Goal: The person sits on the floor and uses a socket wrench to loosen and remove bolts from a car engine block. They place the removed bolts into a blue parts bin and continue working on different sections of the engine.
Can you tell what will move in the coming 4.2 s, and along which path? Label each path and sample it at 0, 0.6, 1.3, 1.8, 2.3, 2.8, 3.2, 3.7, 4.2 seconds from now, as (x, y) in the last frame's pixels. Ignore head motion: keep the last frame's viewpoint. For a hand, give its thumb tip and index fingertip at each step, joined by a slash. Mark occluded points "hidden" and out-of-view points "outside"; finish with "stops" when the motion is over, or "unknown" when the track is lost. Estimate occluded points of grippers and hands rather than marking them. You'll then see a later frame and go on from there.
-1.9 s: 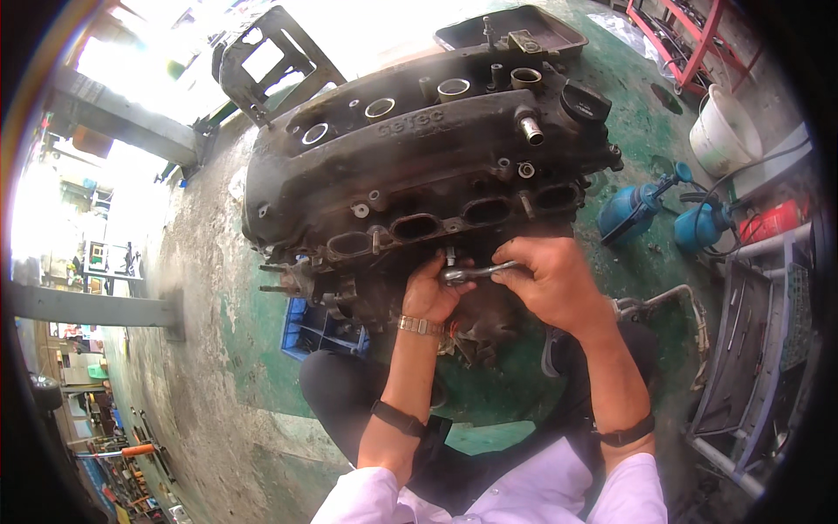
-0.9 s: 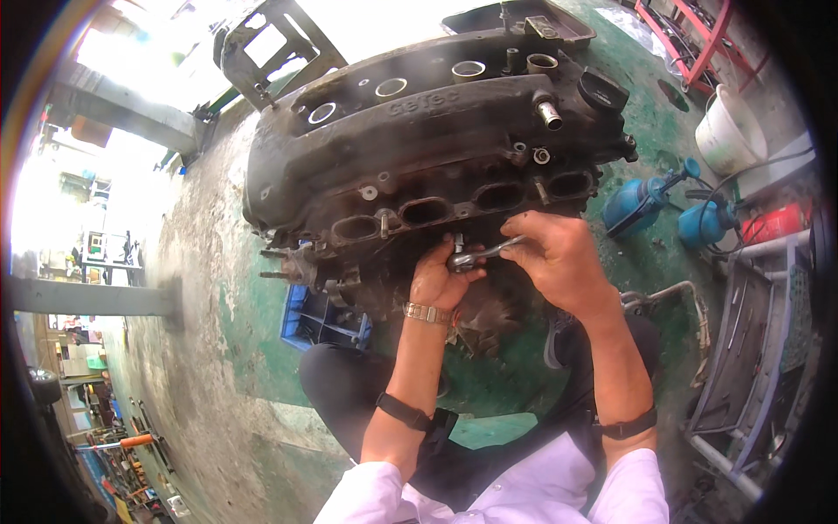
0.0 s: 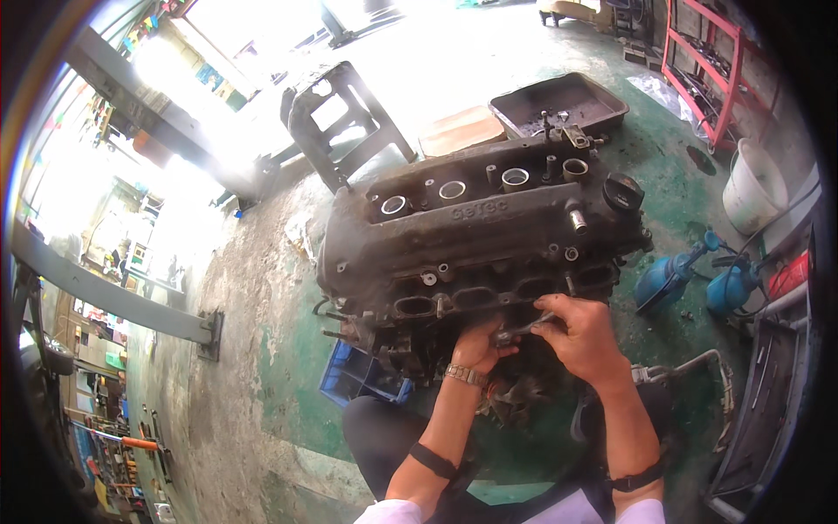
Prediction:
chrome ratchet wrench: (524, 330) (538, 330) (525, 351) (647, 336) (682, 326) (618, 339) (591, 356) (572, 392) (499, 376)
chrome socket: (500, 325) hidden hidden (565, 405) hidden hidden hidden hidden hidden
left hand: (496, 315)/(506, 312) (496, 314)/(504, 311) (498, 322)/(513, 323) (485, 386)/(492, 397) (504, 416)/(505, 424) (547, 408)/(547, 409) (567, 356)/(585, 358) (545, 352)/(572, 353) (508, 327)/(519, 325)
right hand: (539, 327)/(542, 305) (563, 329)/(574, 316) (526, 364)/(533, 346) (613, 366)/(621, 342) (655, 339)/(661, 342) (606, 363)/(613, 346) (595, 370)/(598, 350) (664, 384)/(668, 362) (632, 521)/(629, 523)

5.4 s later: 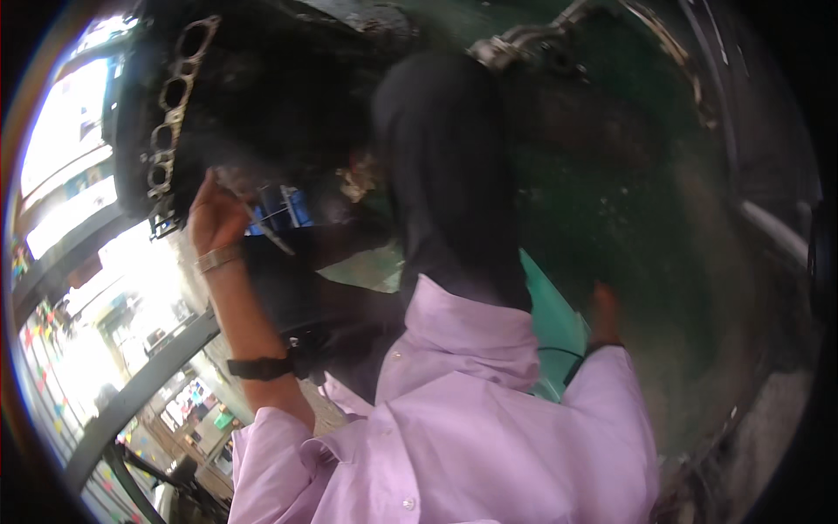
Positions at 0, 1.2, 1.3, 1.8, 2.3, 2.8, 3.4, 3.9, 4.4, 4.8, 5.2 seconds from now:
chrome ratchet wrench: (251, 214) (272, 201) (266, 204) (267, 201) (270, 200) (285, 199) (277, 201) (268, 170) (276, 165) (261, 150) (247, 147)
chrome socket: hidden (244, 140) (255, 156) (256, 159) (258, 159) (250, 161) (250, 176) (232, 156) (223, 169) (233, 169) (230, 170)
left hand: (208, 172)/(220, 168) (237, 165)/(254, 159) (237, 173)/(251, 166) (244, 174)/(259, 165) (249, 168)/(265, 167) (262, 163)/(280, 166) (261, 166)/(267, 164) (232, 173)/(236, 152) (226, 169)/(234, 153) (234, 166)/(242, 164) (231, 167)/(243, 163)
right hand: (593, 284)/(596, 293) (298, 127)/(280, 108) (282, 158)/(271, 143) (276, 163)/(268, 155) (276, 161)/(269, 156) (267, 162)/(263, 159) (262, 186)/(257, 166) (281, 187)/(288, 165) (282, 171)/(282, 158) (264, 168)/(273, 157) (239, 155)/(262, 157)

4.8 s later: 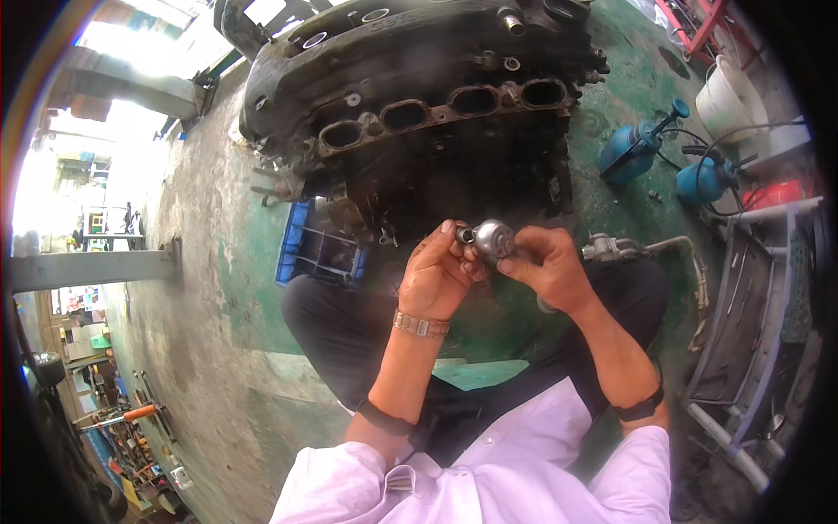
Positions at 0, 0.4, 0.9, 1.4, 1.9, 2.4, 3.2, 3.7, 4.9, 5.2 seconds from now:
chrome ratchet wrench: (503, 245) (511, 241) (513, 242) (513, 244) (510, 245) (514, 237) (509, 233) (513, 227) (514, 245) (510, 246)
chrome socket: (466, 236) (470, 238) (482, 239) (485, 245) (488, 249) (495, 244) (492, 239) (495, 234) (487, 251) (487, 251)
left hand: (443, 219)/(460, 230) (445, 220)/(468, 233) (462, 216)/(478, 239) (471, 222)/(491, 254) (475, 228)/(475, 260) (485, 225)/(483, 253) (477, 221)/(482, 249) (487, 213)/(487, 243) (472, 215)/(488, 263) (470, 217)/(486, 262)
right hand: (499, 265)/(509, 261) (515, 249)/(505, 255) (516, 253)/(503, 252) (517, 249)/(505, 256) (517, 243)/(501, 260) (520, 234)/(510, 255) (510, 231)/(495, 248) (509, 231)/(504, 244) (516, 242)/(509, 250) (513, 243)/(508, 253)

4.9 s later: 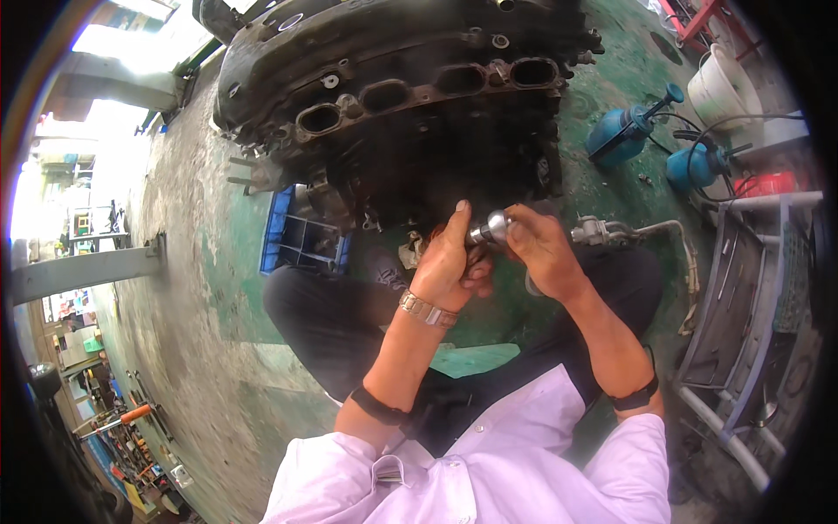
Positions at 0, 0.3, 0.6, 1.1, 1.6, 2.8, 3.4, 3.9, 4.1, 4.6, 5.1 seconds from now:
chrome ratchet wrench: (503, 229) (498, 230) (496, 231) (498, 230) (500, 232) (496, 230) (494, 217) (490, 217) (509, 205) (514, 218) (511, 223)
chrome socket: (474, 236) (475, 236) (473, 235) (478, 232) (481, 233) (478, 229) (476, 225) (474, 228) (452, 223) (465, 262) (465, 266)
left hand: (459, 199)/(475, 248) (456, 200)/(473, 248) (454, 202)/(472, 243) (466, 222)/(465, 226) (467, 213)/(468, 230) (462, 210)/(469, 238) (459, 208)/(479, 229) (463, 216)/(479, 237) (442, 213)/(461, 233) (453, 239)/(463, 277) (457, 241)/(469, 278)
right hand: (505, 227)/(498, 235) (501, 227)/(496, 237) (497, 232)/(495, 244) (494, 234)/(496, 234) (495, 235)/(497, 234) (485, 221)/(483, 239) (492, 211)/(486, 237) (491, 214)/(486, 233) (511, 203)/(497, 223) (526, 205)/(498, 231) (527, 213)/(495, 236)

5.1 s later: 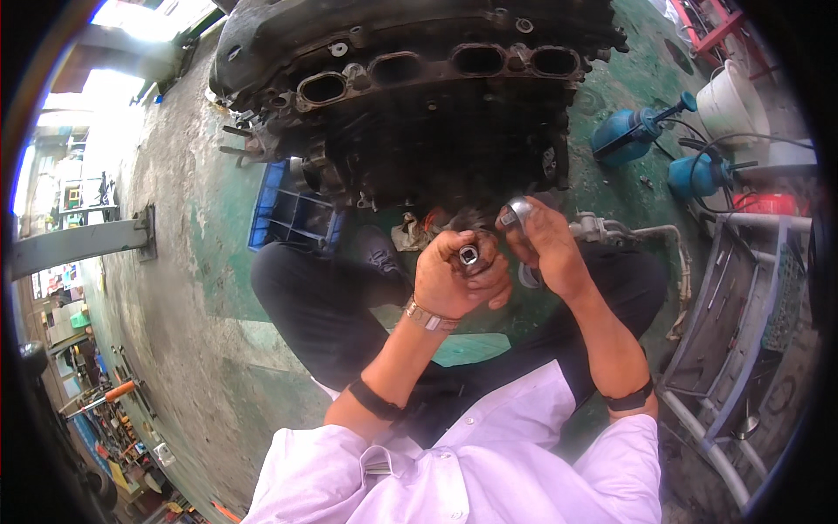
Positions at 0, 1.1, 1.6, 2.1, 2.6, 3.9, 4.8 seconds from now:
chrome ratchet wrench: (519, 214) (507, 220) (505, 219) (501, 214) (494, 213) (547, 209) (551, 221)
chrome socket: (467, 254) (480, 230) (485, 228) (483, 224) (477, 223) (519, 215) (525, 235)
left hand: (460, 227)/(471, 267) (465, 213)/(485, 232) (475, 218)/(485, 234) (485, 224)/(481, 223) (486, 225)/(474, 223) (466, 217)/(457, 206) (450, 284)/(449, 278)
right hand: (537, 204)/(500, 225) (510, 218)/(490, 222) (505, 223)/(493, 227) (499, 217)/(492, 233) (497, 210)/(488, 235) (531, 205)/(527, 206) (532, 228)/(531, 222)

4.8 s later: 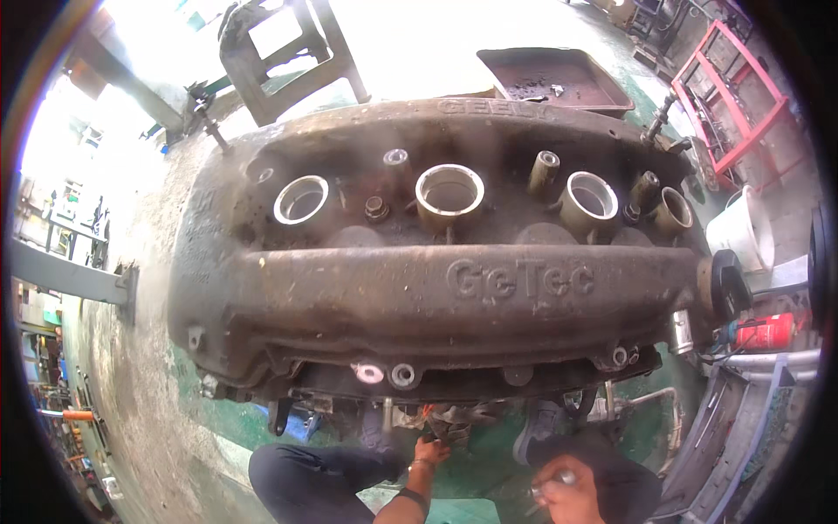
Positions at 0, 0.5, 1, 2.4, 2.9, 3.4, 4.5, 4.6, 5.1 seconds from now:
chrome ratchet wrench: (564, 479) (556, 476) (551, 468) (569, 444) (563, 442) (563, 445) (560, 446) (559, 446) (553, 444)
chrome socket: (537, 491) (530, 487) (520, 476) (540, 448) (533, 446) (533, 449) (530, 452) stops
left hand: (438, 439)/(437, 431) (421, 435)/(429, 430) (448, 403)/(448, 396) (341, 332)/(335, 308) (343, 323)/(336, 296) (343, 311)/(340, 284) (351, 334)/(349, 314) (355, 329)/(346, 306) (356, 313)/(335, 307)
right hand: (545, 487)/(544, 476) (536, 484)/(538, 473) (531, 473)/(533, 461) (547, 441)/(550, 445) (539, 440)/(543, 443) (538, 445)/(542, 447) (536, 447)/(540, 447) (536, 448)/(539, 447) (533, 449)/(535, 442)

